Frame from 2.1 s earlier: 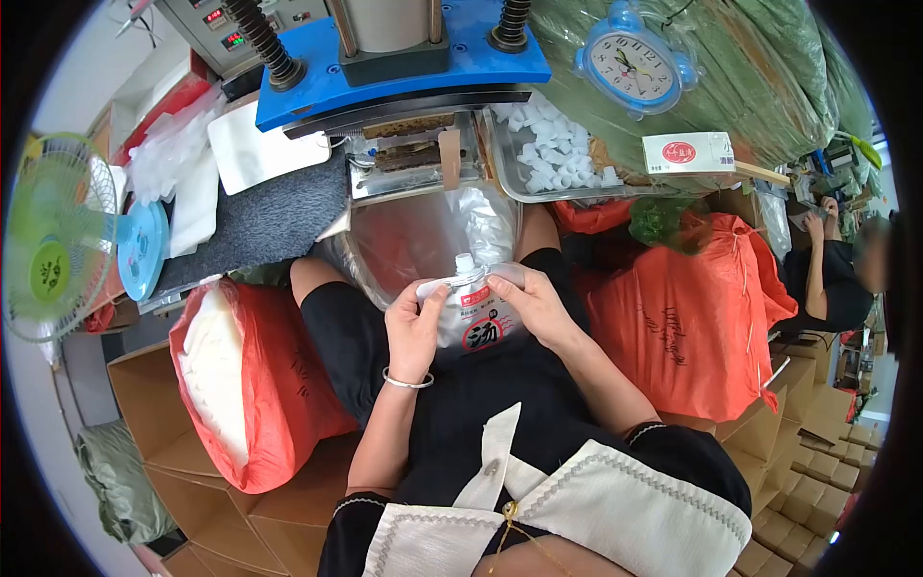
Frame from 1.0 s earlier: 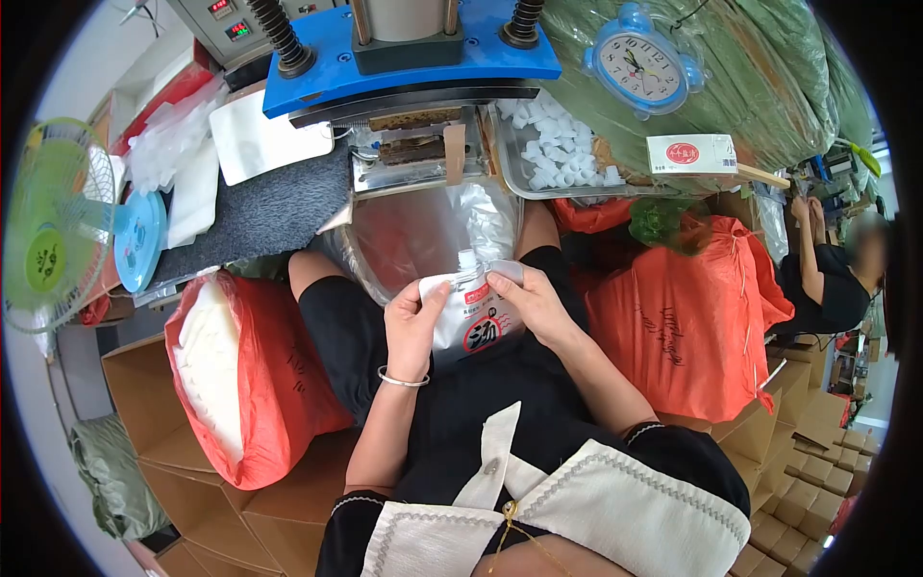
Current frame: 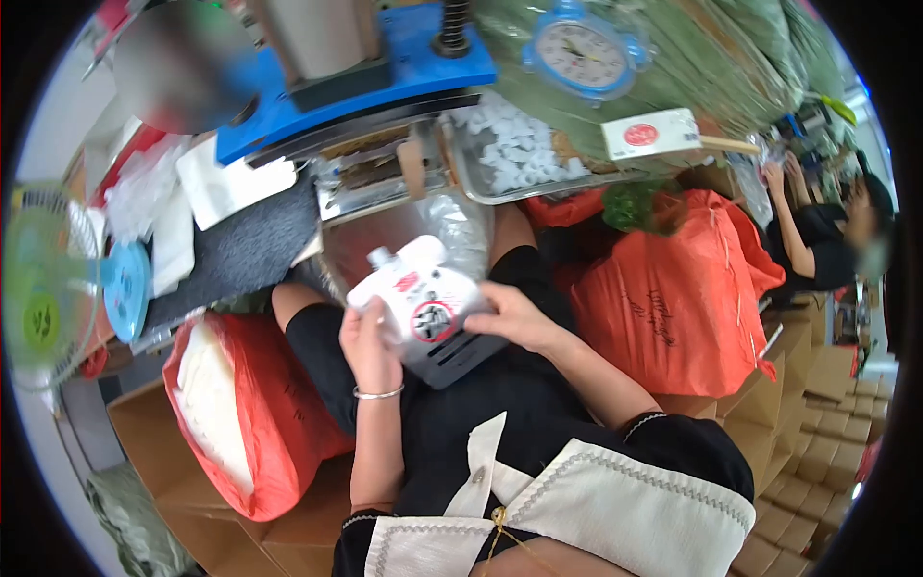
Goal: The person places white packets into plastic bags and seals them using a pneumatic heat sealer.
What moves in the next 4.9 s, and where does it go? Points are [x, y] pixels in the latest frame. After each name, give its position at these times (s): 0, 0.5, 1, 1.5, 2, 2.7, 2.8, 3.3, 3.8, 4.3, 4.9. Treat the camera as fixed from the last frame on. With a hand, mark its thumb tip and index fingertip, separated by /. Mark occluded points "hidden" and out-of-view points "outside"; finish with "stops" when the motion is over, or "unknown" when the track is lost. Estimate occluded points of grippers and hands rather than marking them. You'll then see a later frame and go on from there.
printed spouted pouch: [428, 316] [562, 252] hidden hidden hidden hidden hidden hidden hidden hidden hidden
stack of clear pouches: hidden hidden hidden hidden hidden [191, 351] [178, 356] [207, 414] [387, 344] [411, 345] [339, 363]
left hand: [374, 298]/[376, 286] [418, 309]/[414, 293] [419, 327]/[413, 314] [422, 352]/[414, 342] [223, 391]/[214, 378] [205, 348]/[198, 341] [185, 356]/[179, 347] [204, 413]/[203, 388] [358, 370]/[336, 329] [386, 358]/[374, 335] [323, 380]/[297, 355]
right hand: [465, 323]/[453, 306] [578, 268]/[572, 263] [551, 172]/[566, 174] [541, 191]/[549, 182] [542, 219]/[546, 212] [537, 253]/[531, 240] [530, 257]/[525, 243] [316, 426]/[282, 364] [430, 321]/[409, 297] [438, 312]/[408, 318] [448, 330]/[457, 334]

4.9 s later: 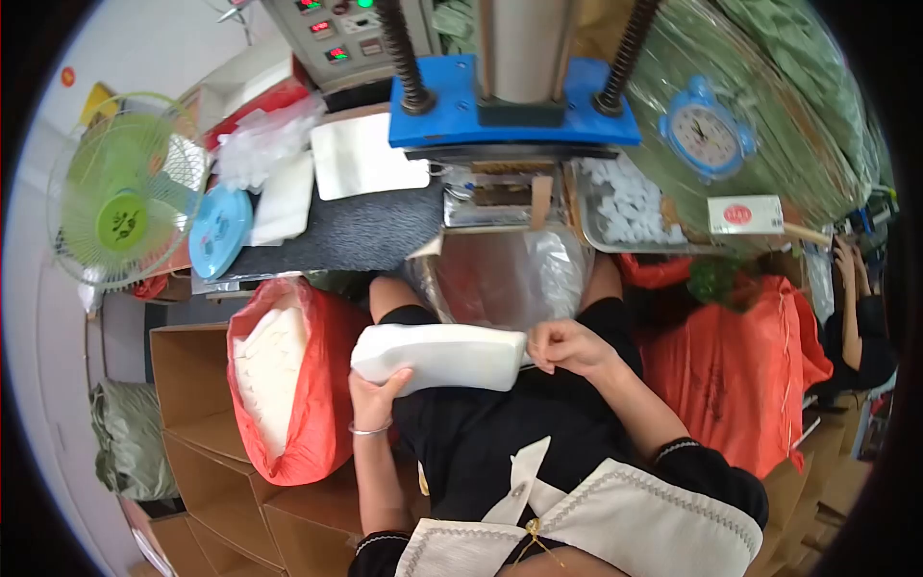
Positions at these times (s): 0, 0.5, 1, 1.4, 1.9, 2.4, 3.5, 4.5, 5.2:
stack of clear pouches: [438, 356] [346, 224] [364, 169] [356, 168] [371, 190] stops
left hand: [411, 370]/[390, 341] [326, 240]/[306, 228] [342, 184]/[313, 173] [352, 197]/[326, 156] [387, 204]/[389, 174] [488, 314]/[479, 280] [450, 258]/[433, 236] [491, 321]/[499, 299] [424, 255]/[425, 237]
right hand: [546, 352]/[551, 358] [546, 366]/[547, 367] [519, 351]/[520, 355] [518, 344]/[519, 349] [768, 288]/[768, 290] [544, 296]/[544, 265] [581, 249]/[592, 238] [579, 280]/[580, 267] [599, 221]/[604, 212]

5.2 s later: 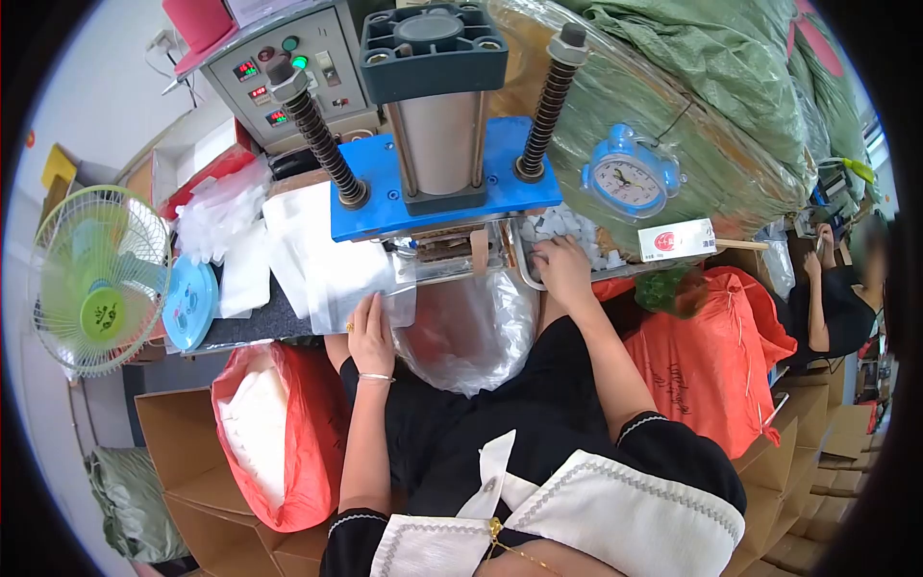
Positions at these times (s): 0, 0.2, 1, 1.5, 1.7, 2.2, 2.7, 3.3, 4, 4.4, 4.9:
clear plastic pouch: [361, 293] [352, 298] [465, 314] [451, 294] [448, 291] [455, 300] hidden hidden hidden hidden hidden
clear plastic pouch: hidden hidden hidden hidden hidden [368, 288] [467, 292] [464, 299] [458, 281] stops
white plastic spout: hidden [561, 240] [468, 277] [449, 247] hidden hidden hidden hidden hidden hidden hidden
white plastic spout: hidden hidden hidden hidden hidden [535, 239] [483, 257] [467, 272] [450, 244] stops
left hand: [380, 313]/[379, 298] [375, 308]/[372, 304] [455, 317]/[459, 319] [441, 273]/[444, 277] [440, 277]/[435, 280] [376, 310]/[377, 302] [455, 323]/[456, 325] [468, 319]/[466, 320] [446, 274]/[449, 279] [393, 293]/[357, 272] [406, 321]/[401, 326]
right hand: [538, 260]/[541, 250] [555, 241]/[567, 234] [493, 261]/[492, 250] [535, 248]/[529, 228] [531, 246]/[528, 234] [526, 240]/[530, 229] [488, 258]/[492, 241] [467, 278]/[468, 269] [532, 236]/[533, 228] [529, 237]/[530, 227] [525, 250]/[525, 242]

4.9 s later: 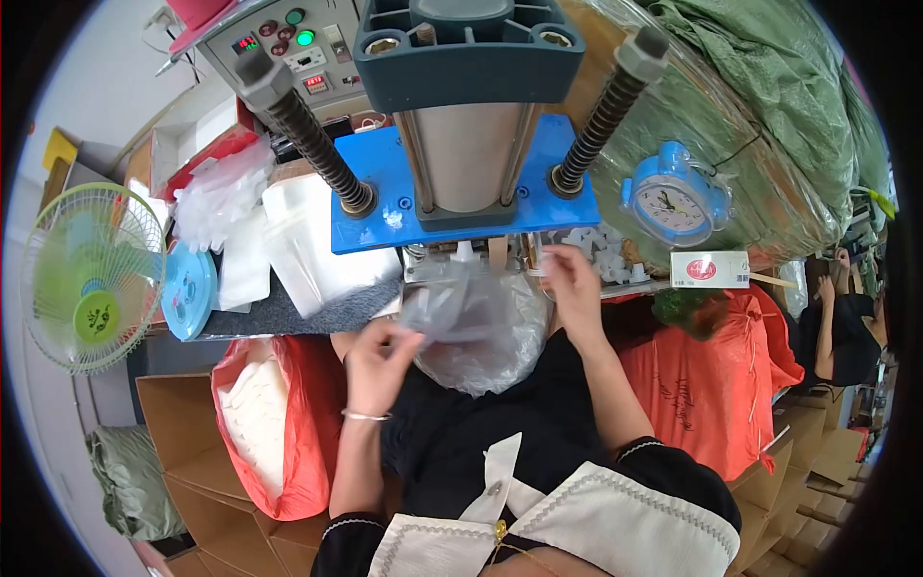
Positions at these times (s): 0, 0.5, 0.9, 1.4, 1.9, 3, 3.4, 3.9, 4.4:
clear plastic pouch: [438, 314] [478, 318] [470, 297] [465, 298] hidden hidden hidden hidden hidden
clear plastic pouch: hidden hidden hidden [361, 307] [476, 313] [471, 290] [471, 290] hidden hidden
clear plastic pouch: hidden hidden hidden hidden hidden [368, 284] [467, 310] [478, 320] [468, 298]
white plastic spout: [541, 265] [484, 276] hidden hidden hidden hidden hidden hidden hidden
white plastic spout: hidden hidden hidden [555, 264] [492, 266] [474, 254] [468, 249] hidden hidden
white plastic spout: hidden hidden hidden hidden hidden [562, 249] [510, 284] [482, 277] hidden
left hand: [414, 334]/[409, 338] [465, 321]/[469, 324] [452, 279]/[454, 291] [375, 327]/[372, 321] [465, 322]/[461, 323] [408, 313]/[381, 285] [448, 337]/[439, 335] [468, 320]/[468, 324] [418, 278]/[377, 263]
right hand: [548, 261]/[549, 251] [490, 275]/[487, 262] [564, 233]/[564, 226] [555, 256]/[566, 249] [487, 267]/[493, 253] [567, 257]/[572, 238] [521, 288]/[513, 276] [491, 280]/[482, 270] [563, 251]/[560, 243]

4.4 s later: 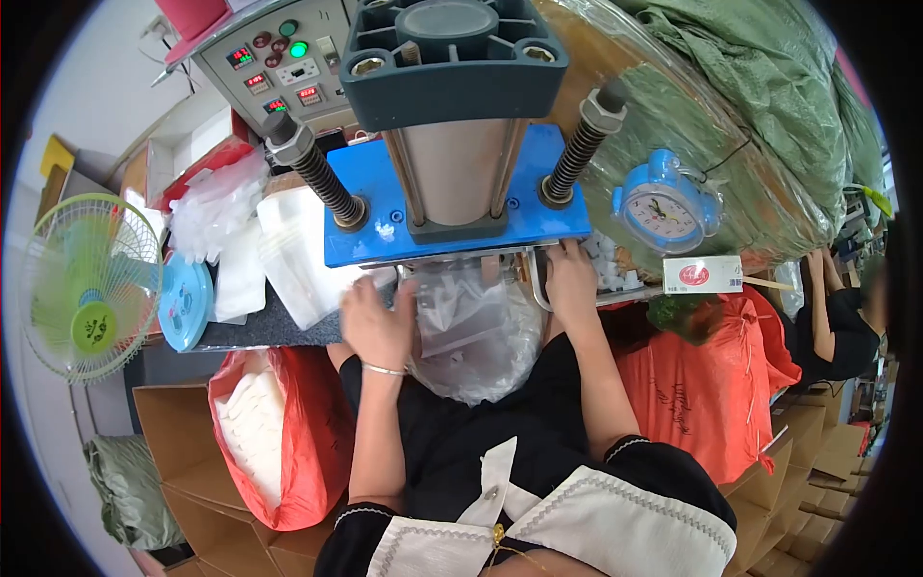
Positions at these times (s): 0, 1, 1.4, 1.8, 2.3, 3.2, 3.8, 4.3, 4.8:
clear plastic pouch: hidden [475, 329] [467, 310] [462, 307] hidden hidden hidden hidden hidden
clear plastic pouch: hidden hidden hidden [362, 319] [467, 325] [462, 315] hidden hidden hidden
clear plastic pouch: hidden hidden hidden hidden hidden [357, 315] [472, 329] [470, 332] [469, 304]
white plastic spout: hidden hidden hidden [557, 250] [471, 287] hidden hidden hidden hidden
white plastic spout: hidden hidden hidden hidden hidden [562, 253] [483, 286] [472, 293] hidden
left hand: [412, 289]/[371, 274] [468, 330]/[468, 333] [443, 289]/[438, 299] [384, 335]/[371, 321] [457, 331]/[455, 333] [378, 335]/[369, 330] [456, 329]/[452, 333] [464, 328]/[462, 336] [449, 283]/[453, 293]
right hand: [556, 260]/[553, 252] [474, 285]/[475, 274] [556, 252]/[556, 242] [556, 258]/[557, 241] [476, 287]/[466, 273] [559, 263]/[562, 245] [492, 283]/[477, 270] [477, 293]/[464, 282] [562, 279]/[563, 265]

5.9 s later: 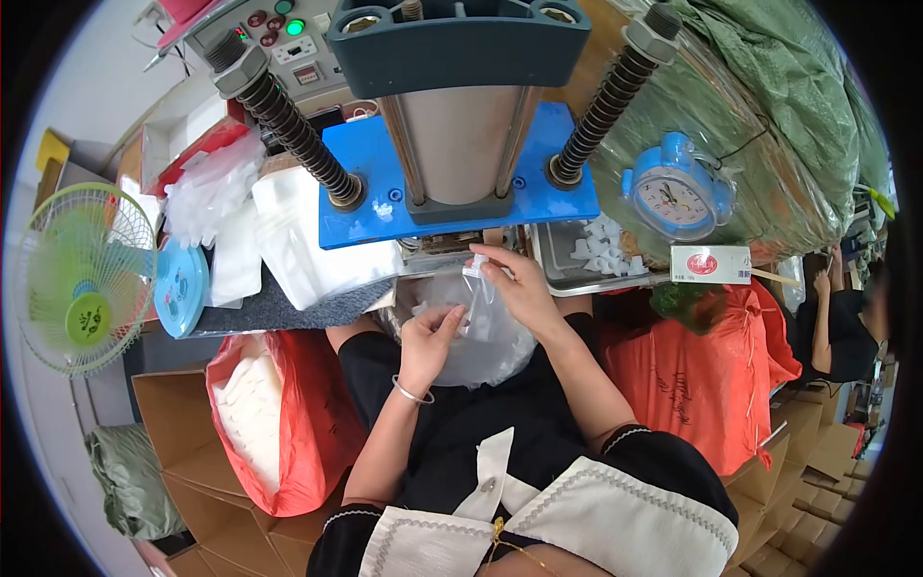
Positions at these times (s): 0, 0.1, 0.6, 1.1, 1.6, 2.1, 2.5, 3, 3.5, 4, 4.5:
clear plastic pouch: hidden hidden hidden hidden hidden hidden [448, 302] [473, 311] [462, 289] stops
clear plastic pouch: hidden hidden hidden hidden hidden hidden [363, 278] [363, 278] [363, 278] [368, 278] [457, 306]
white plastic spout: hidden hidden hidden hidden hidden hidden [490, 277] [487, 262] [464, 245] stops
left hand: [459, 310]/[459, 316] [453, 303]/[456, 310] [390, 275]/[349, 248] [440, 322]/[430, 323] [457, 298]/[461, 303] [398, 281]/[361, 259] [428, 329]/[417, 330] [462, 310]/[461, 314] [450, 291]/[453, 298] [404, 303]/[376, 270] [443, 327]/[429, 327]
right hand: [479, 268]/[470, 248] [492, 262]/[486, 242] [557, 243]/[560, 229] [489, 267]/[491, 246] [481, 263]/[486, 247] [556, 237]/[554, 219] [504, 272]/[497, 266] [489, 259]/[481, 246] [503, 257]/[503, 243] [562, 238]/[559, 219] [511, 273]/[503, 250]

